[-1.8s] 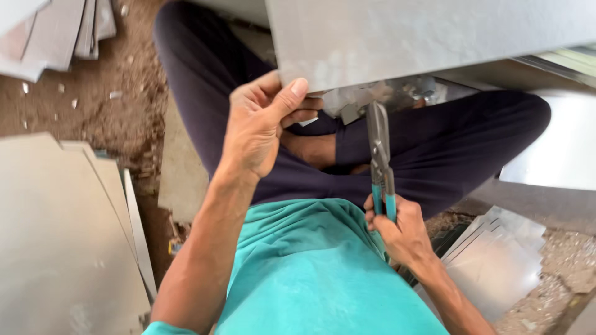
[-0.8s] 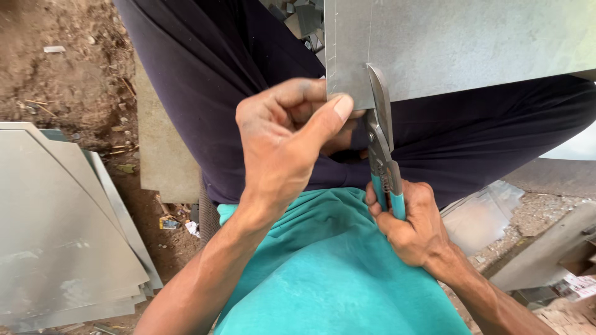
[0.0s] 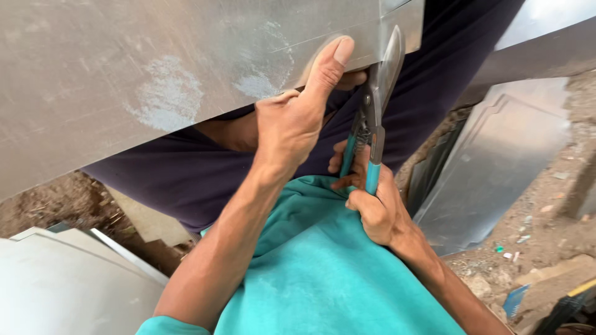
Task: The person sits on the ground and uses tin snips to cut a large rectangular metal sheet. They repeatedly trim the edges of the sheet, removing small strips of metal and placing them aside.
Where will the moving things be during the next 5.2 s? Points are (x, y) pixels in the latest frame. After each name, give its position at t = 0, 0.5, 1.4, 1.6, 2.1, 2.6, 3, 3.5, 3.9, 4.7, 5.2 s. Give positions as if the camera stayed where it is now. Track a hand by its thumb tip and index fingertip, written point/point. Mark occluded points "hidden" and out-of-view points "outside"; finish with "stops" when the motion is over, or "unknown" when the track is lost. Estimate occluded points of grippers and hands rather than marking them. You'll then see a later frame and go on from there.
tin snips with teal handles: (373, 112) (375, 106) (353, 140) (311, 156) (268, 141) (289, 134) (403, 137) (393, 123) (399, 120) (358, 135) (310, 161)
large rectangular metal sheet: (177, 65) (182, 62) (135, 94) (256, 51) (221, 74) (247, 71) (200, 52) (208, 55) (205, 49) (170, 67) (252, 42)
left hand: (339, 65)/(341, 47) (341, 72)/(343, 55) outside (158, 138)/(162, 122) (169, 135)/(175, 123) (152, 70)/(166, 77) (343, 79)/(347, 76) (372, 86)/(370, 73) (383, 74)/(372, 58) (25, 135)/(43, 113) (184, 132)/(199, 114)
right hand: (357, 203)/(340, 154) (357, 182)/(345, 167) (356, 204)/(349, 202) (333, 228)/(316, 211) (298, 228)/(272, 192) (323, 205)/(317, 202) (382, 207)/(365, 178) (376, 200)/(361, 166) (387, 170)/(386, 164) (365, 187)/(365, 182) (333, 232)/(310, 207)

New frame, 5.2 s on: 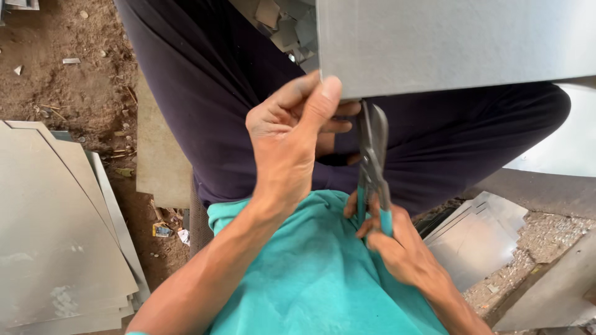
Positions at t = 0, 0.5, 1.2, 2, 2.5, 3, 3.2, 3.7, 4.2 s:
tin snips with teal handles: (373, 167) (390, 159) (407, 189) (455, 151) (420, 167) (416, 172) (421, 172) outside (580, 70)
large rectangular metal sheet: (456, 45) (454, 59) (440, 76) (331, 28) (366, 15) outside outside outside outside
left hand: (329, 88)/(338, 79) (349, 109)/(353, 101) (371, 40)/(362, 93) (465, 114)/(463, 100) (500, 86)/(488, 84) (457, 87)/(450, 78) (463, 70)/(452, 54) outside/(500, 58) outside/(513, 63)
right hand: (374, 238)/(351, 208) (391, 242)/(369, 201) (419, 248)/(392, 223) (419, 215)/(414, 176) (422, 209)/(417, 202) (399, 222)/(395, 218) (404, 219)/(399, 214) (574, 157)/(543, 154) (558, 117)/(533, 149)

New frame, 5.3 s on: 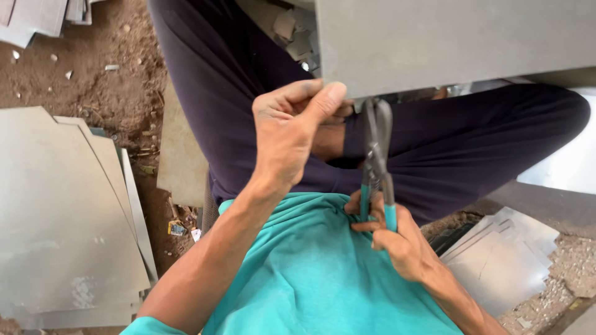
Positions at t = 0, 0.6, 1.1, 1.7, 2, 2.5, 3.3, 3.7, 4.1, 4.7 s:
tin snips with teal handles: (378, 166) (369, 137) (395, 150) (449, 168) (451, 168) (428, 172) (393, 194) (414, 161) (430, 164) (406, 140)
large rectangular metal sheet: (452, 42) (418, 45) (457, 58) (347, 30) (349, 33) (392, 17) (438, 71) (589, 299) (537, 265) (537, 265)
left hand: (333, 90)/(338, 90) (327, 85)/(334, 81) outside/(369, 52) (467, 127)/(459, 116) (465, 131)/(458, 120) (533, 81)/(481, 78) (400, 150)/(400, 140) outside/(495, 323) outside outside
right hand: (377, 237)/(352, 200) (373, 205)/(358, 185) (405, 216)/(385, 201) (417, 225)/(411, 183) (421, 224)/(413, 194) (433, 220)/(435, 212) (387, 205)/(380, 200) (392, 211)/(382, 202) (402, 203)/(389, 191) (382, 176)/(375, 170)

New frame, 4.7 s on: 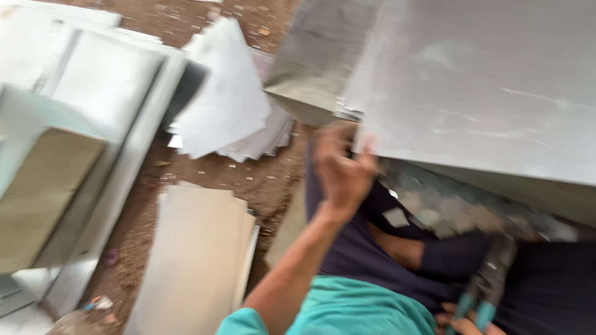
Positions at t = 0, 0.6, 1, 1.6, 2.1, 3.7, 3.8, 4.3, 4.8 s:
tin snips with teal handles: (486, 284) (479, 273) (439, 252) (449, 250) (509, 298) (509, 296) (498, 299) (432, 230) (444, 239)
large rectangular metal sheet: (484, 84) (556, 140) (527, 161) (518, 176) (477, 183) (406, 155) (389, 153) (517, 192) (515, 200)
left hand: (362, 141)/(351, 134) (403, 190)/(409, 178) (402, 186)/(407, 185) (406, 186)/(409, 187) (475, 187)/(477, 212) (385, 142)/(404, 142) (327, 124)/(352, 121) (403, 174)/(408, 174) (410, 182)/(412, 182)
right hand: (453, 313)/(448, 306) (463, 325)/(453, 316) (428, 316)/(413, 279) (438, 304)/(433, 297) outside/(473, 312) outside outside (414, 290)/(408, 256) (429, 291)/(423, 286)

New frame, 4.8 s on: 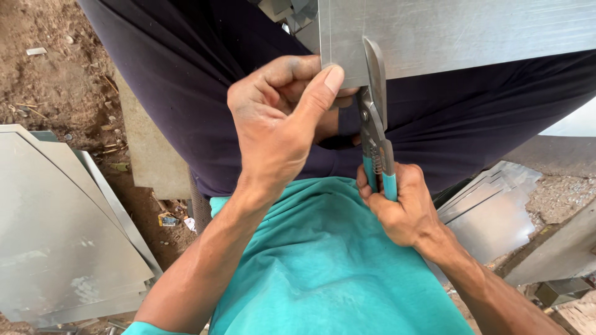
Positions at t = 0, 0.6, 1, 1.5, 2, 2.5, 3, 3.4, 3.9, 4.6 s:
tin snips with teal handles: (374, 123) (456, 151) (460, 143) (460, 133) (490, 152) (434, 130) (370, 116) (381, 111) (386, 105) (457, 122)
large rectangular metal sheet: (456, 33) outside outside outside outside outside outside outside (439, 15) outside
left hand: (329, 81)/(331, 75) (480, 83)/(469, 81) (493, 94)/(486, 80) (508, 92)/(502, 80) (549, 62)/(524, 45) (36, 41)/(48, 18) (311, 45)/(321, 38) (330, 56)/(335, 47) outside/(319, 8) (473, 78)/(471, 63)
right hand: (375, 198)/(366, 193) (414, 218)/(405, 170) (422, 207)/(418, 160) (420, 183)/(415, 178) (434, 199)/(429, 186) (402, 190)/(393, 183) (371, 196)/(348, 162) (382, 195)/(361, 160) (393, 182)/(385, 178) (420, 193)/(414, 146)

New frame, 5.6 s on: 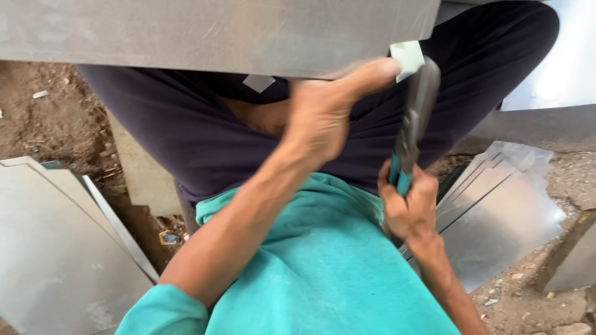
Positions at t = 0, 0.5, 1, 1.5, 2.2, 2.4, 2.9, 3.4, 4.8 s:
tin snips with teal handles: (413, 126) (340, 141) (304, 126) (331, 121) (418, 124) (418, 128) (402, 139) (352, 144) (378, 141)
large rectangular metal sheet: (214, 33) (348, 35) (339, 38) (374, 38) (263, 27) (271, 29) (259, 8) outside (540, 245)
left hand: (371, 83)/(360, 62) (212, 98)/(210, 84) (223, 94)/(229, 93) (243, 21)/(256, 62) (413, 78)/(411, 68) (425, 81)/(419, 68) (428, 25)/(418, 45) (231, 15)/(230, 13) (257, 16)/outside
right hand: (389, 180)/(383, 172) (349, 212)/(334, 192) (318, 207)/(298, 177) (350, 195)/(332, 182) (386, 195)/(379, 152) (392, 198)/(382, 169) (416, 184)/(422, 177) (353, 195)/(348, 185) (369, 189)/(358, 184)

